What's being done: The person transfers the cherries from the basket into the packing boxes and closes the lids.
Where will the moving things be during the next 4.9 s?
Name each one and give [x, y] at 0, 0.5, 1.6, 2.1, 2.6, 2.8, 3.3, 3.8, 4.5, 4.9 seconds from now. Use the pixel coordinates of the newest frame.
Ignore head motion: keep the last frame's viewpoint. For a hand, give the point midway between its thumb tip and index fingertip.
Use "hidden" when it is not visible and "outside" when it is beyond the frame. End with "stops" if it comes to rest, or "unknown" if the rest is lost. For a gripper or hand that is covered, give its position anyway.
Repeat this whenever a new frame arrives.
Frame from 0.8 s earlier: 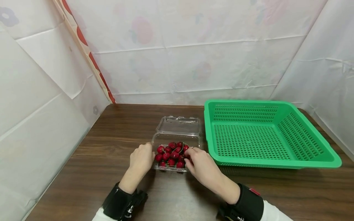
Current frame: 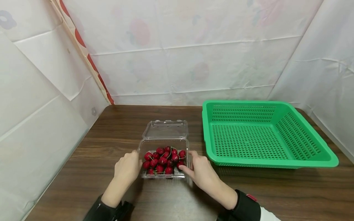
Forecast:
left hand: [133, 163] [134, 166] [136, 160] [136, 144] [138, 138] [139, 138] [138, 137] [138, 134] [136, 139] [135, 144]

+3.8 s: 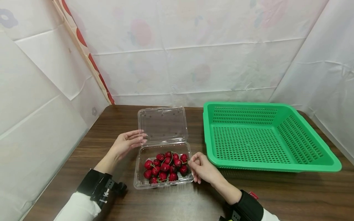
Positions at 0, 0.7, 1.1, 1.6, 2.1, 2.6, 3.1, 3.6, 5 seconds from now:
clear plastic clamshell box: [163, 151] [163, 152] [163, 159] [163, 164] stops
left hand: [137, 134] [135, 140] [135, 144] [133, 148] [133, 148] [132, 149] [132, 148] [129, 145] [158, 162]
right hand: [184, 164] [184, 163] [185, 163] [185, 162] [192, 173] [186, 157] [178, 152] [181, 157] [193, 175]

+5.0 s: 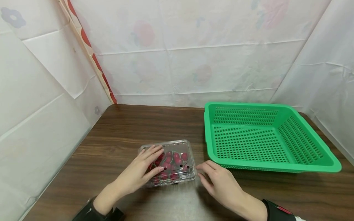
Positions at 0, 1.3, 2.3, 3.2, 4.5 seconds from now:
right hand: [193, 174] [189, 175] [189, 175] [204, 178] [250, 144]

